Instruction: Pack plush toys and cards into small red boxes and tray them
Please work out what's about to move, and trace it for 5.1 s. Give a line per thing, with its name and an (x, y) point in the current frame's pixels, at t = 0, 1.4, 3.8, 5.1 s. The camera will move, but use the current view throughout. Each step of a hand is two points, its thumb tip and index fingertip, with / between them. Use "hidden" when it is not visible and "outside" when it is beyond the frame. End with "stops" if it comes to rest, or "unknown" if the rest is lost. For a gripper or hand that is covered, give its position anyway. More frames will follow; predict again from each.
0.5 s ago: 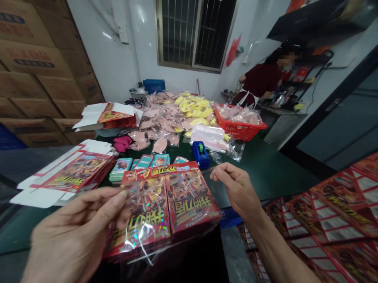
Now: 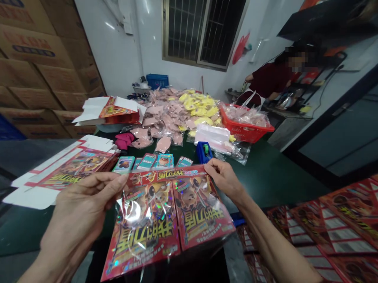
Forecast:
bundle of red boxes in clear plastic bag: (168, 219) (178, 217) (158, 235) (159, 233)
left hand: (132, 179)/(124, 179) (133, 175)/(125, 187) (123, 151)/(136, 166) (104, 197)/(103, 207)
right hand: (205, 165)/(211, 175) (200, 167)/(203, 171) (181, 173)/(170, 169) (164, 156)/(169, 166)

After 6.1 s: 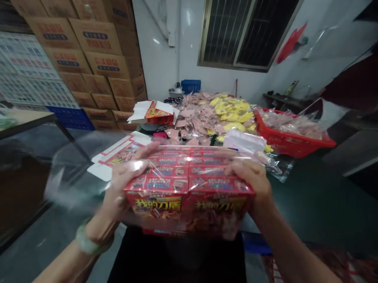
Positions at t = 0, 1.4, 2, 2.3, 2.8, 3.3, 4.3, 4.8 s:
bundle of red boxes in clear plastic bag: (189, 191) (188, 198) (185, 200) (192, 177) (197, 189) (195, 195) (195, 184) (194, 189)
left hand: (152, 168)/(157, 166) (170, 156)/(167, 160) (171, 158)/(166, 157) (173, 136)/(167, 130) (166, 186)/(165, 178) (172, 181)/(169, 185) (183, 203)/(192, 200) (169, 179)/(175, 186)
right hand: (230, 169)/(227, 183) (224, 159)/(224, 165) (218, 165)/(224, 172) (228, 143)/(231, 149) (236, 190)/(243, 182) (238, 164)/(245, 149) (173, 169)/(180, 181) (186, 185)/(181, 177)

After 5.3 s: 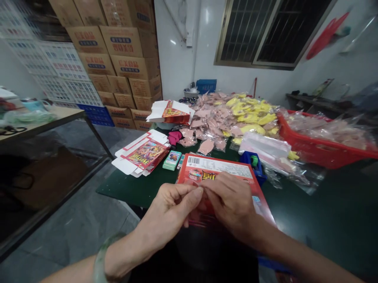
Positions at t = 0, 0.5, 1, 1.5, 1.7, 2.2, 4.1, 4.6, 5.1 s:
bundle of red boxes in clear plastic bag: (221, 187) (221, 188) (221, 189) (222, 189) (222, 188) (215, 191) (230, 197) (229, 196) (225, 195)
left hand: (203, 190)/(203, 216) (203, 189)/(203, 206) (202, 189)/(203, 200) (204, 189)/(205, 205) (205, 187)/(207, 198) (204, 189)/(204, 207) (205, 179)/(199, 180) (205, 179)/(200, 179) (184, 162)/(182, 155)
right hand: (205, 188)/(200, 191) (208, 193)/(202, 193) (207, 192)/(202, 194) (207, 192)/(202, 195) (206, 189)/(203, 194) (208, 186)/(210, 196) unknown

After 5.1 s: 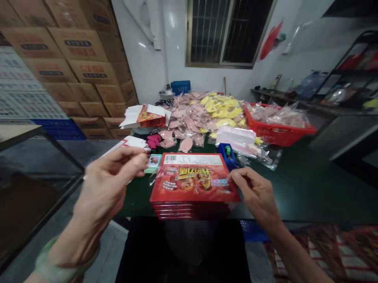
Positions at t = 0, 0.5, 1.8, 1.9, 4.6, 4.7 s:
bundle of red boxes in clear plastic bag: (194, 185) (192, 186) (191, 184) (191, 183) (216, 187) (211, 179)
left hand: (150, 162)/(149, 157) (161, 173)/(167, 171) (162, 164)/(158, 170) (164, 165)/(157, 171) (189, 201)/(185, 194) (186, 196)/(180, 192)
right hand: (234, 175)/(231, 182) (234, 173)/(231, 181) (228, 170)/(230, 168) (226, 169)/(228, 170) (241, 160)/(240, 156) (245, 157)/(251, 149)

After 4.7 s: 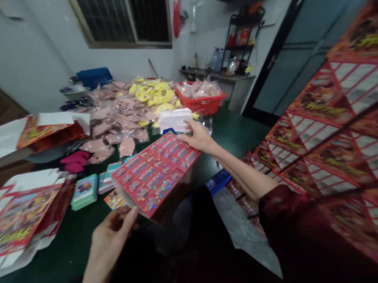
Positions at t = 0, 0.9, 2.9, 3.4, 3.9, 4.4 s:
bundle of red boxes in clear plastic bag: (158, 175) (254, 192) outside hidden hidden hidden
small red folding box: (21, 216) hidden hidden hidden outside outside
right hand: (180, 138)/(183, 129) (300, 227)/(277, 200) outside (143, 258)/(139, 252) (30, 184)/(30, 186) outside

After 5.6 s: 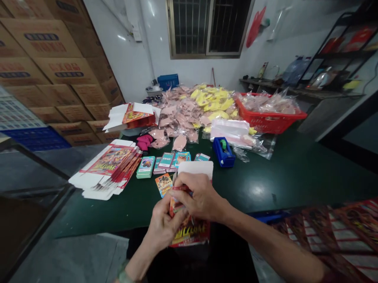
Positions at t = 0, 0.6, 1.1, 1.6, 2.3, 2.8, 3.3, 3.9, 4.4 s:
small red folding box: (190, 208) (176, 177) (172, 179) (170, 180) (171, 184) (171, 181) (171, 182) (171, 183) (169, 186)
left hand: (187, 206)/(184, 198) (170, 182)/(153, 165) (157, 173)/(150, 163) (152, 176)/(158, 173) (159, 183)/(166, 177) (167, 182)/(161, 173) (168, 185)/(162, 178) (168, 185)/(163, 178) (170, 189)/(164, 183)
right hand: (174, 190)/(176, 194) (187, 175)/(185, 165) (191, 172)/(191, 158) (189, 178)/(186, 171) (189, 180)/(180, 172) (192, 174)/(199, 152) (229, 143)/(230, 144) (227, 158)/(227, 159) (176, 182)/(180, 193)

